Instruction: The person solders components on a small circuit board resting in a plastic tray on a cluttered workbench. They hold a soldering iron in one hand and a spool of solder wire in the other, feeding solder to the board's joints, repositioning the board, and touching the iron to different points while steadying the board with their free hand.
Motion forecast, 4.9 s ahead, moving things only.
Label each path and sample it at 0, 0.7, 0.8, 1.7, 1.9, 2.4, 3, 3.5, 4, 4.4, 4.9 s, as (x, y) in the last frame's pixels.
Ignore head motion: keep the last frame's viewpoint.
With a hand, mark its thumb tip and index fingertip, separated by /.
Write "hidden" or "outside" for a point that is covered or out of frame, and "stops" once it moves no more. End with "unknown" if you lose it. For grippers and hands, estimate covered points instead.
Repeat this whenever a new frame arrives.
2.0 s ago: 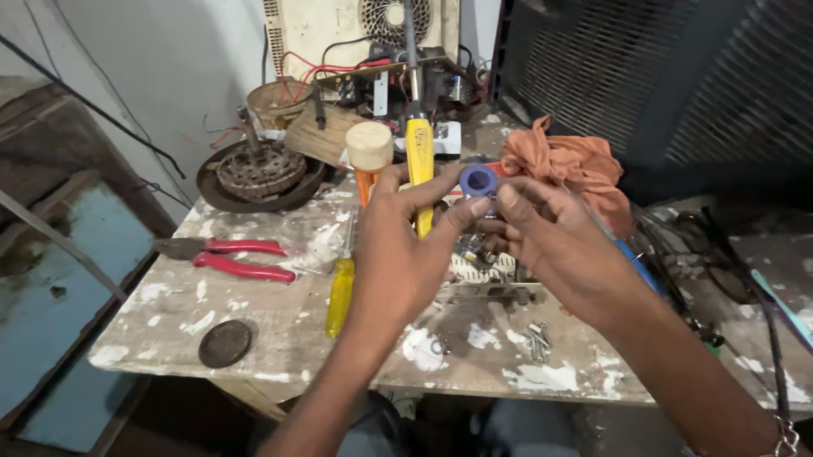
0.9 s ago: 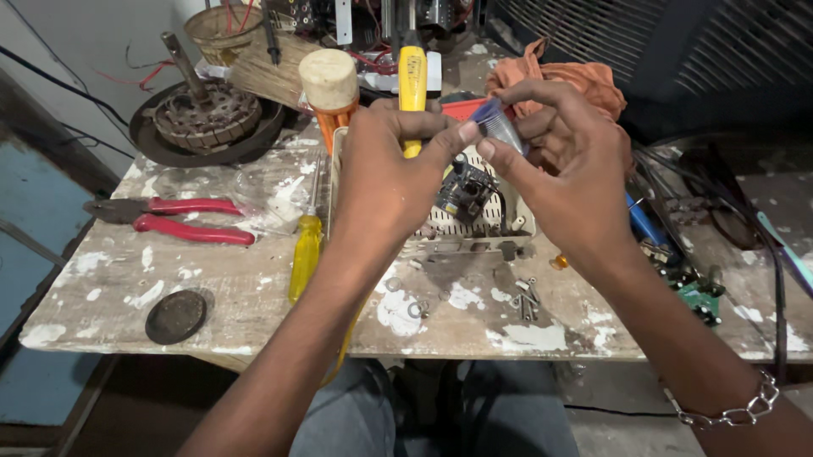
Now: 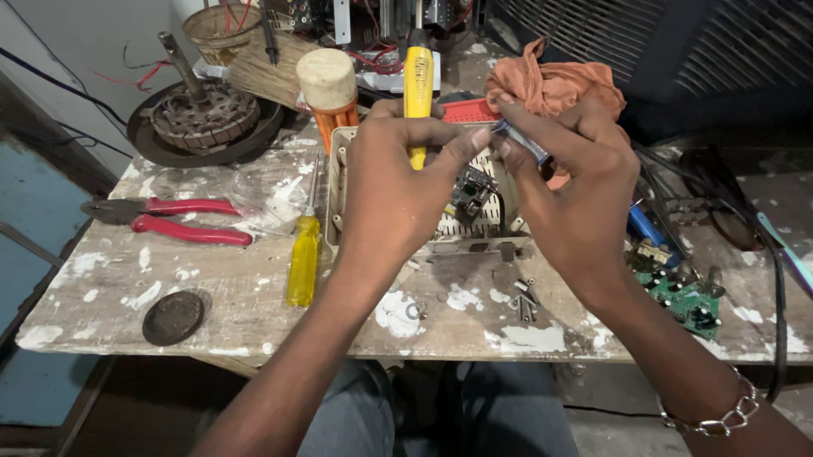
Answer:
yellow soldering iron: (418, 66) (441, 58) (434, 57) (458, 84) (458, 88) (520, 98) (590, 90) (676, 127) (623, 138) (632, 136) (551, 168)
blue spool of solder wire: (522, 142) (490, 152) (484, 149) (492, 142) (492, 144) (400, 147) (368, 152) (405, 183) (432, 212) (446, 223) (426, 212)
small dark circuit board: (471, 194) (471, 194) (471, 194) (471, 194) (471, 194) (471, 194) (471, 194) (471, 194) (471, 194) (471, 194) (445, 167)
left hand: (485, 139)/(462, 139) (519, 201)/(486, 93) (492, 186)/(468, 90) (490, 165)/(496, 116) (497, 165)/(501, 119) (417, 165)/(378, 94) (383, 178)/(370, 145) (413, 214)/(398, 170) (430, 243)/(429, 190) (429, 257)/(454, 197) (415, 248)/(420, 183)
right hand: (498, 144)/(507, 100) (505, 138)/(489, 121) (500, 140)/(486, 122) (471, 160)/(457, 153) (464, 168)/(457, 154) (512, 153)/(518, 131) (557, 182)/(541, 154) (621, 177)/(660, 162) (622, 196)/(657, 136) (608, 177)/(630, 167) (511, 218)/(535, 191)

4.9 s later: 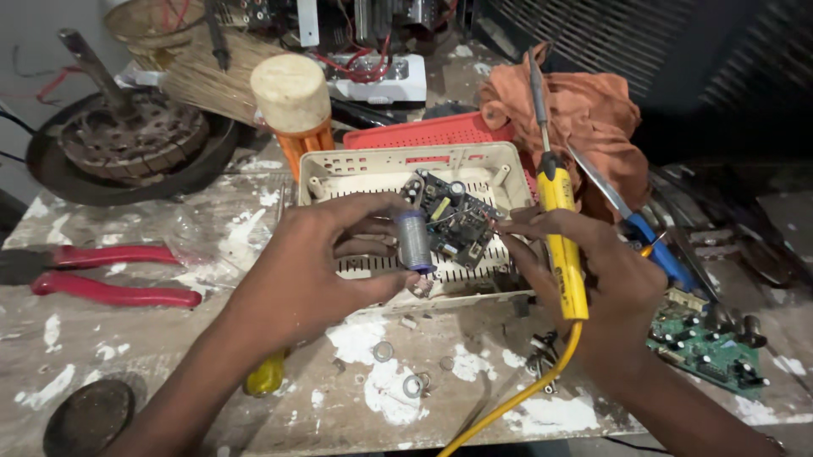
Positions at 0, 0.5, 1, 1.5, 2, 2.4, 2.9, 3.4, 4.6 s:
yellow soldering iron: (555, 190) (563, 192) (557, 178) (558, 175) (563, 167) (566, 158) (555, 146) (567, 134) (548, 139)
blue spool of solder wire: (414, 241) (415, 255) (402, 246) (412, 252) (414, 249) (409, 230) (426, 206) (429, 197) hidden
small dark circuit board: (453, 217) (454, 218) (451, 217) (453, 217) (453, 217) (460, 223) (472, 221) (474, 221) (467, 211)
left hand: (403, 285)/(405, 207) (401, 297)/(411, 217) (389, 289)/(393, 208) (402, 298)/(404, 218) (410, 293)/(404, 226) (422, 275)/(440, 205) (471, 230)/(458, 172) (475, 205)/(471, 184) (457, 205)/(450, 190)
right hand: (509, 245)/(539, 217) (511, 246)/(545, 219) (501, 245)/(536, 214) (502, 253)/(544, 207) (501, 246)/(549, 202) (501, 237)/(556, 189) (496, 217)/(542, 189) (499, 205)/(555, 178) (488, 221)/(539, 162)

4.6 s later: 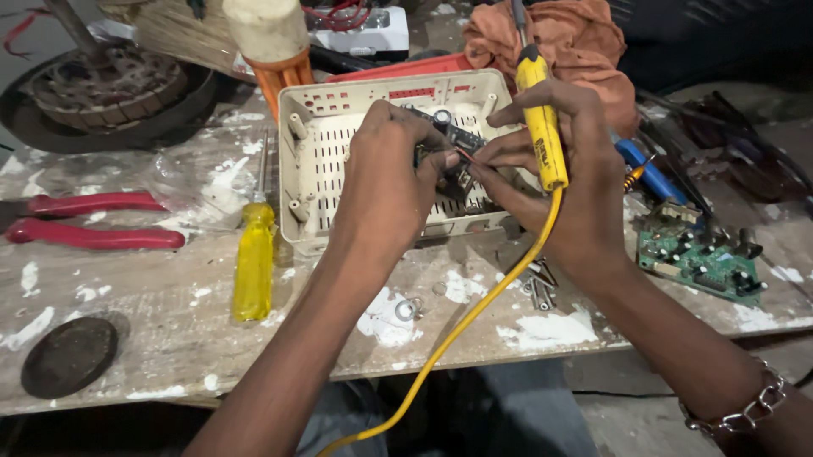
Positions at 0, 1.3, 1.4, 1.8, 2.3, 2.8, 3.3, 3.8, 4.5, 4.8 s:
yellow soldering iron: (533, 76) (536, 88) (537, 87) (531, 91) (530, 91) (535, 89) (539, 84) (542, 81) (679, 166) (646, 287)
blue spool of solder wire: hidden (400, 159) (401, 155) (402, 170) (408, 176) (409, 173) (407, 172) (408, 172) (416, 172) (420, 164)
left hand: (446, 160)/(439, 146) (421, 202)/(422, 125) (428, 197)/(430, 112) (413, 222)/(410, 140) (420, 217)/(421, 143) (419, 216)/(418, 139) (419, 215)/(415, 136) (421, 212)/(417, 134) (425, 216)/(424, 137) (429, 205)/(426, 130)
right hand: (479, 171)/(525, 99) (487, 174)/(524, 102) (493, 180)/(528, 110) (486, 180)/(518, 104) (489, 180)/(520, 108) (491, 170)/(527, 109) (488, 158)/(538, 102) (499, 157)/(542, 101) (666, 222)/(696, 199) (644, 347)/(667, 296)

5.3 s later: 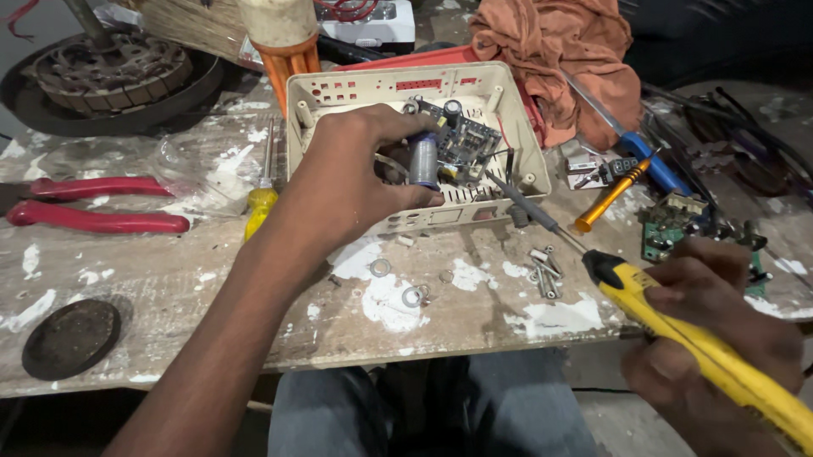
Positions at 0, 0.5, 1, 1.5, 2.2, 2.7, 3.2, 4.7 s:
yellow soldering iron: (625, 284) (628, 262) (614, 252) (607, 249) (604, 249) (603, 248) stops
left hand: (431, 204)/(434, 125) (439, 203)/(449, 120) (436, 203)/(449, 122) (439, 205)/(448, 124) (440, 207)/(448, 126) (437, 206)/(449, 124) (440, 205)/(452, 127) (436, 207)/(451, 131)
right hand: (649, 350)/(660, 297) (632, 319)/(656, 274) (614, 304)/(632, 250) (607, 303)/(631, 244) (607, 294)/(640, 249) (612, 288)/(637, 238) (615, 288)/(647, 238) (618, 282)/(662, 242)

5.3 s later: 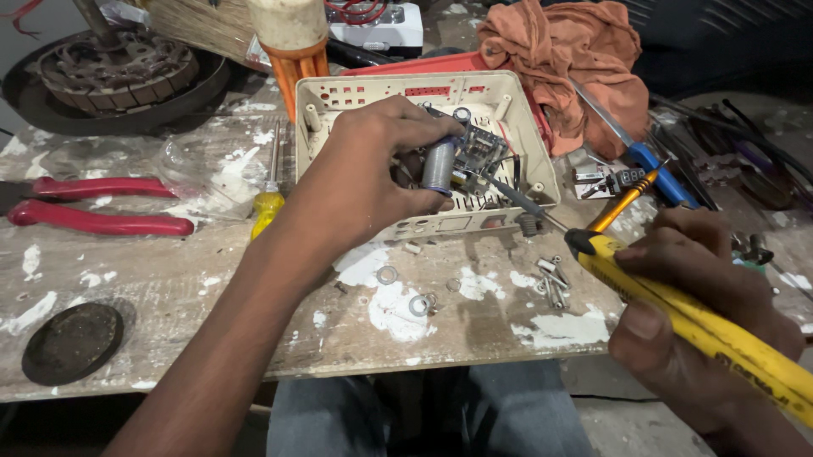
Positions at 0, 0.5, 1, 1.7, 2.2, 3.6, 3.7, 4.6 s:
right hand: (619, 309)/(648, 256) (608, 313)/(634, 261) (617, 307)/(649, 255) (609, 311)/(645, 261) (613, 316)/(645, 264) (607, 322)/(632, 268) (608, 324)/(633, 268) (601, 322)/(626, 269)

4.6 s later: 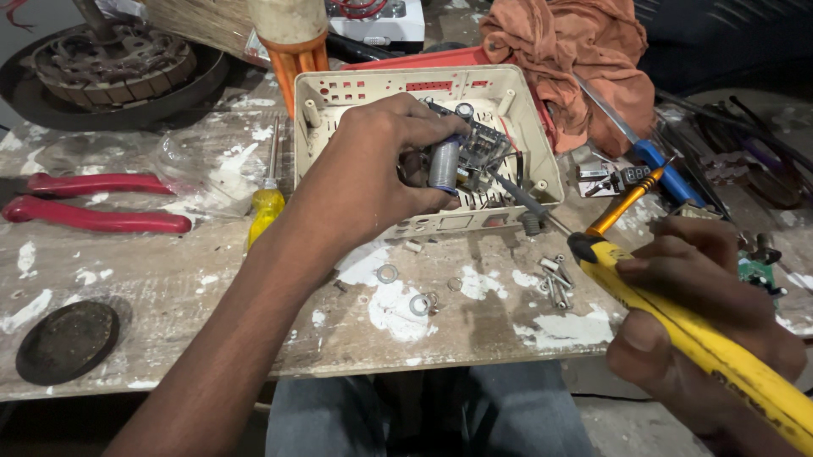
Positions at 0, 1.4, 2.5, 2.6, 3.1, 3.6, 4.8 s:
right hand: (604, 321)/(630, 268) (613, 340)/(635, 279) (606, 332)/(632, 275) (603, 334)/(629, 279) (602, 329)/(630, 281) (606, 335)/(628, 281) (600, 337)/(627, 284)

